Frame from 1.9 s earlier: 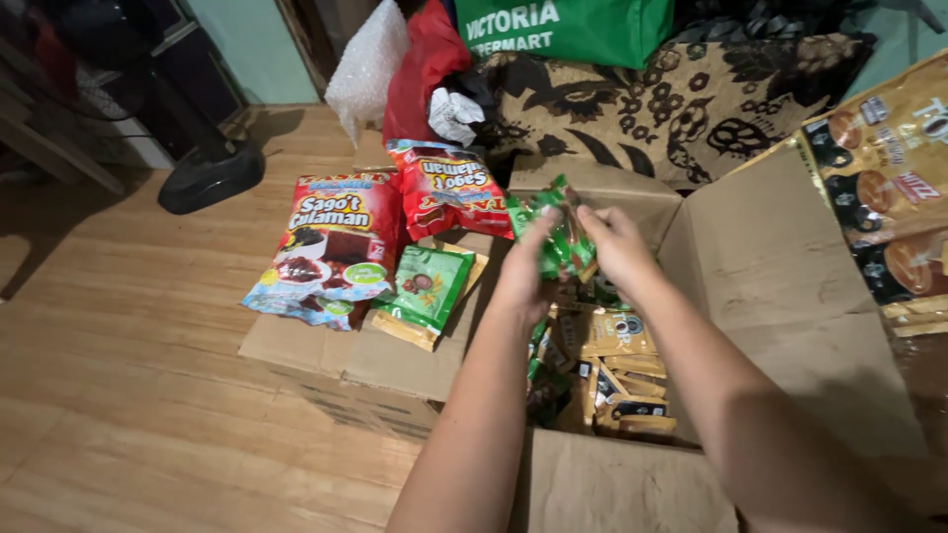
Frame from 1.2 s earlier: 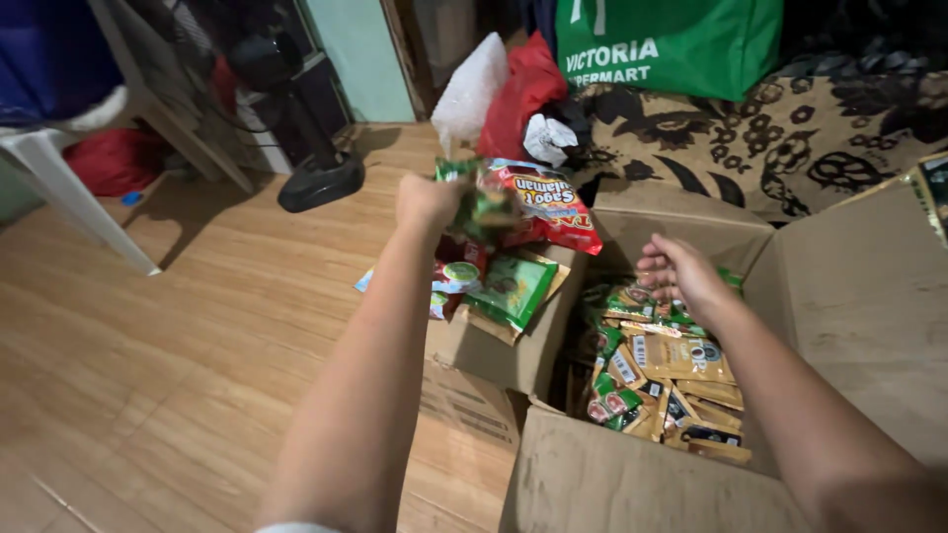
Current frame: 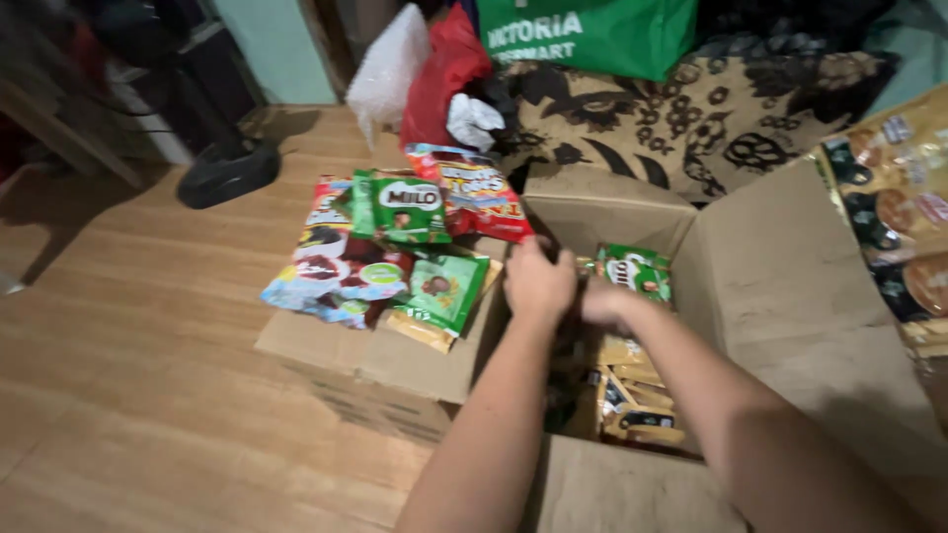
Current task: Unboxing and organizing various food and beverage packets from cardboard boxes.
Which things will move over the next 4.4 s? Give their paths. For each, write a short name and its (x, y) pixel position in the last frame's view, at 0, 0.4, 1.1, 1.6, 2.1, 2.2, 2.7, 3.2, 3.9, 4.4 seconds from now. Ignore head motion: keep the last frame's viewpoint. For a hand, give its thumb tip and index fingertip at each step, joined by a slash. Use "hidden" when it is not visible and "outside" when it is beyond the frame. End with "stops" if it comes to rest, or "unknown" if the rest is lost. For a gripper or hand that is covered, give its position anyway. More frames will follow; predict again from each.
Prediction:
stack of green Milo twin packs: (581, 289) (606, 255) (592, 242) (551, 250) (550, 255) (561, 261) (548, 271) (571, 278) (553, 264) (551, 253)
left hand: (569, 252)/(548, 244) (565, 231)/(546, 258) (559, 245)/(569, 248) (552, 266)/(527, 258) (555, 265)/(535, 267) (554, 250)/(557, 260) (554, 290)/(510, 263) (557, 249)/(554, 267) (558, 278)/(514, 263) (558, 247)/(561, 256)
right hand: (565, 307)/(561, 298) (613, 232)/(601, 227) (598, 215)/(596, 222) (604, 282)/(633, 244) (620, 239)/(620, 231) (592, 271)/(586, 242) (619, 301)/(615, 267) (581, 261)/(563, 255) (645, 261)/(650, 261) (582, 258)/(570, 254)

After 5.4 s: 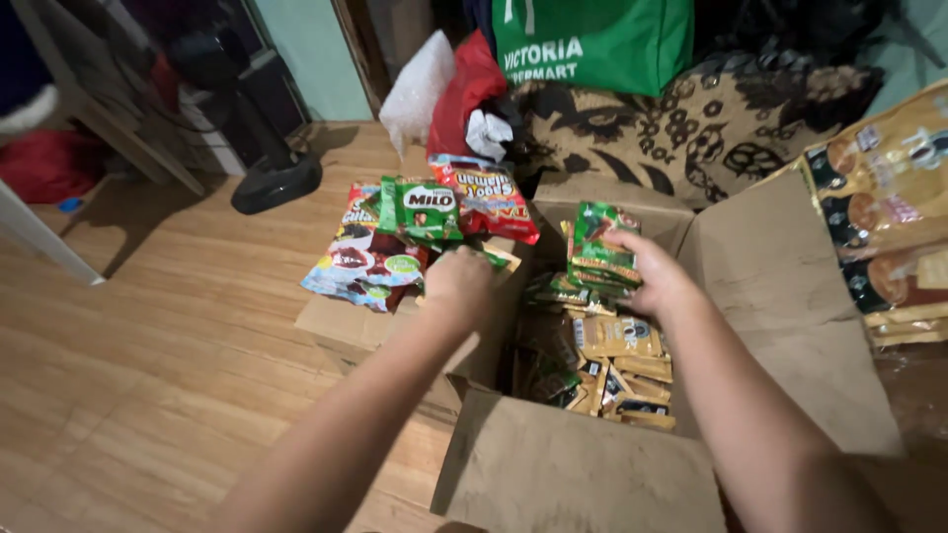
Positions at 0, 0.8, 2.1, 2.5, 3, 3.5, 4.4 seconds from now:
stack of green Milo twin packs: (604, 247) (533, 280) (466, 287) (466, 287) (476, 283) (487, 278) (448, 319)
light green Milo sachet pair: (481, 259) (393, 143) (404, 138) (388, 198) (427, 234) stops
bunch of gold coffee sachets: (501, 259) (411, 127) (476, 172) (571, 168) (618, 198) (622, 248) (636, 238)
left hand: (484, 292)/(471, 270) (436, 151)/(399, 176) (442, 152)/(431, 159) (468, 193)/(462, 187) (573, 169)/(529, 165) (499, 327)/(454, 262) (618, 200)/(590, 217)
right hand: (607, 235)/(592, 240) (535, 264)/(522, 273) (496, 174)/(491, 171) (588, 161)/(577, 157) (632, 195)/(620, 188) (638, 250)/(631, 249) (658, 248)/(650, 238)

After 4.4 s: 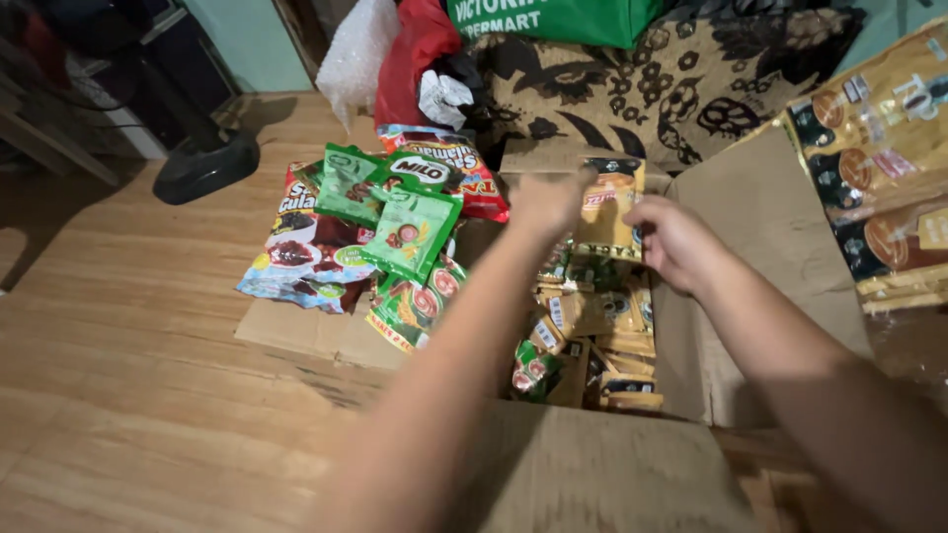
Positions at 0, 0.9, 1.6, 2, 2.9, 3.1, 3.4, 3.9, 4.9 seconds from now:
bunch of gold coffee sachets: (609, 209) (531, 208) (538, 220) (535, 201) (569, 261) (524, 215) (522, 198) (532, 197) hidden
green Milo twin pack: (535, 370) hidden hidden hidden hidden hidden hidden (577, 252) (456, 235)
left hand: (589, 170)/(561, 188) (531, 231)/(527, 219) (538, 219)/(523, 210) (537, 224)/(521, 215) (574, 247)/(563, 236) (532, 226)/(497, 206) (529, 206)/(488, 186) (535, 208)/(525, 196) (558, 199)/(570, 207)
right hand: (630, 217)/(621, 208) (601, 335)/(598, 270) (581, 213)/(574, 230) (542, 343)/(540, 340) (581, 227)/(576, 218) (576, 279)/(573, 277) (525, 353)/(526, 345) (585, 242)/(573, 234) (477, 192)/(481, 168)

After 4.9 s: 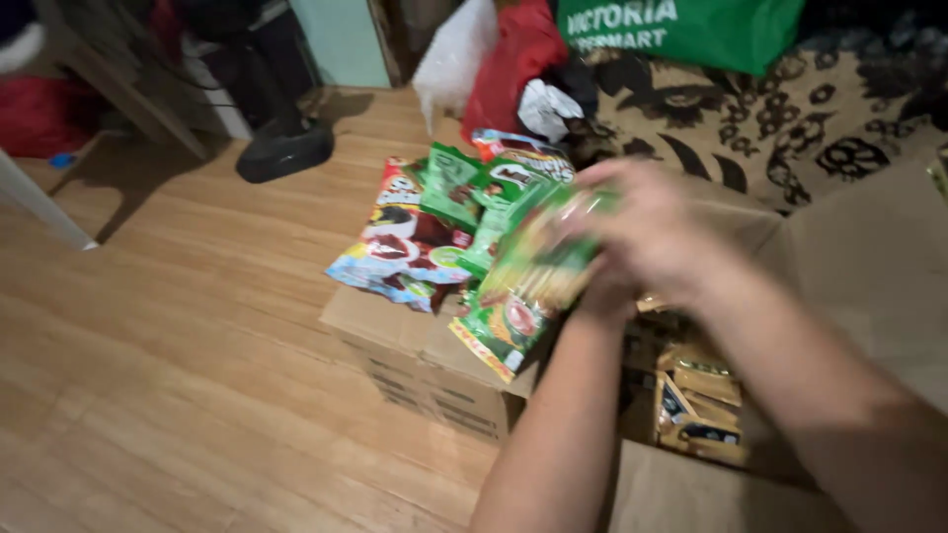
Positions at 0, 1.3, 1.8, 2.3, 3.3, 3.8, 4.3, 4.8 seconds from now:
bunch of gold coffee sachets: hidden (620, 213) (609, 227) (603, 219) (636, 266) (615, 250) (619, 225) (588, 216)
green Milo twin pack: (545, 247) (371, 326) stops
green Milo twin pack: hidden hidden (665, 310) (663, 280) (610, 167) (364, 306) (379, 314) (379, 314)
left hand: (643, 220)/(650, 230) (620, 214)/(601, 212) (600, 206)/(585, 197) (595, 203)/(578, 198) (593, 218)/(593, 210) (596, 222)/(590, 226) (592, 222)/(585, 226) (585, 216)/(565, 210)
right hand: (584, 205)/(588, 181) (663, 314)/(683, 328) (645, 301)/(656, 305) (669, 266)/(669, 257) (634, 171)/(654, 150) (379, 338)/(369, 310) (459, 248)/(472, 201) (649, 306)/(658, 291)

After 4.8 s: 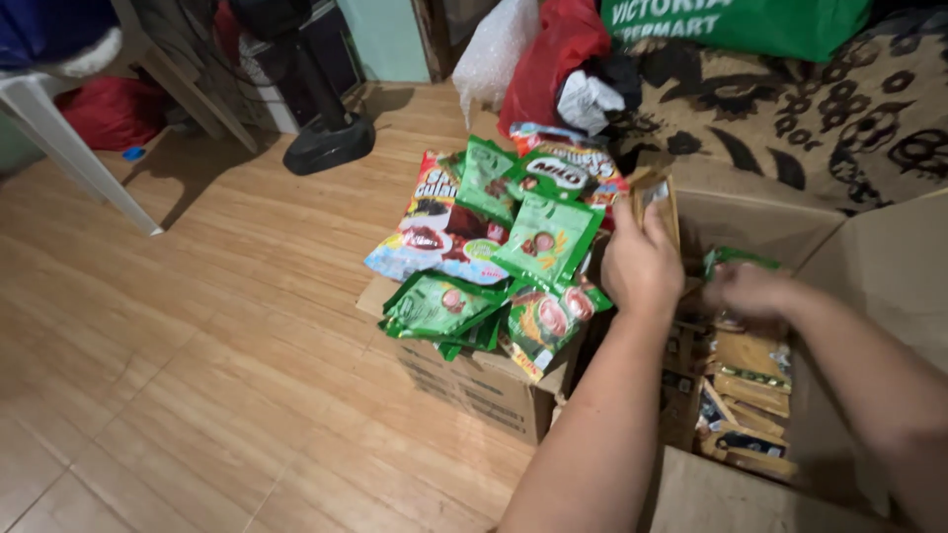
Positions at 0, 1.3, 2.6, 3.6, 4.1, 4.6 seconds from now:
bunch of gold coffee sachets: (655, 210) (636, 218) (648, 214) (661, 209) (672, 212) (671, 210)
handful of green Milo sachets: (736, 265) (710, 265) hidden (819, 121) (479, 196) (479, 238)
left hand: (652, 210)/(629, 203) (628, 204)/(610, 195) (638, 200)/(620, 192) (645, 190)/(625, 185) (654, 190)/(640, 184) (657, 195)/(629, 189)
right hand: (711, 307)/(720, 291) (710, 274)/(740, 252) (665, 251)/(643, 261) (824, 137)/(865, 94) (482, 248)/(471, 222) (483, 227)/(512, 190)

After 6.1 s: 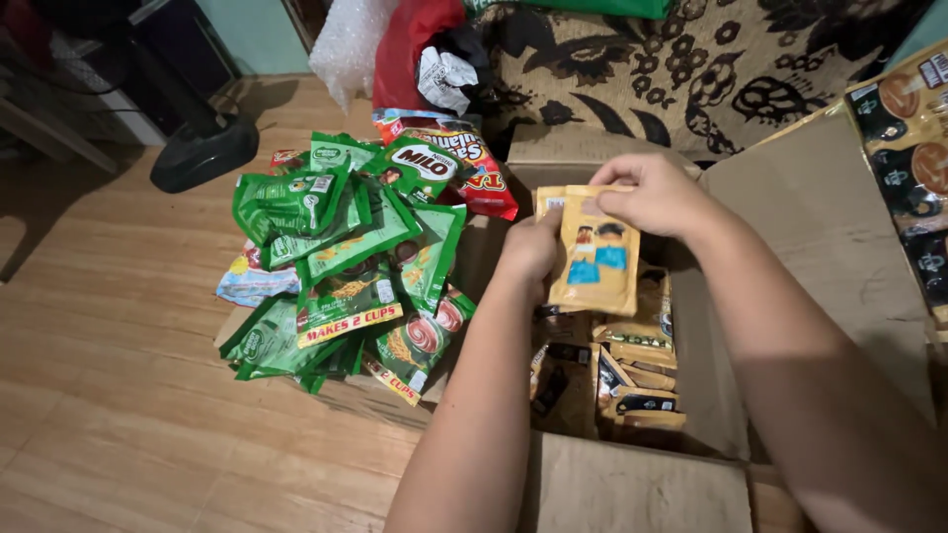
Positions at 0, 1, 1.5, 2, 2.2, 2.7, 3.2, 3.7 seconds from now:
bunch of gold coffee sachets: (581, 249) (573, 236) (569, 240) (565, 256) (564, 259) (567, 261) (579, 263) (584, 263)
gold sachet with blue figures: (595, 252) (564, 222) (563, 229) (559, 244) (560, 250) (567, 251) (575, 253) (580, 277)
gold sachet with coffee cup picture: hidden hidden hidden (630, 221) (611, 194) (571, 239) (574, 165) (589, 219)
left hand: (560, 204)/(566, 213) (545, 201)/(551, 188) (544, 213)/(553, 214) (547, 226)/(557, 232) (543, 223)/(554, 229) (524, 215)/(553, 215) (523, 209)/(554, 208) (531, 210)/(566, 218)
right hand: (589, 204)/(589, 199) (621, 300)/(625, 288) (611, 290)/(611, 275) (637, 203)/(646, 217) (643, 160)/(642, 167) (600, 214)/(601, 217) (616, 174)/(609, 175) (605, 197)/(600, 187)

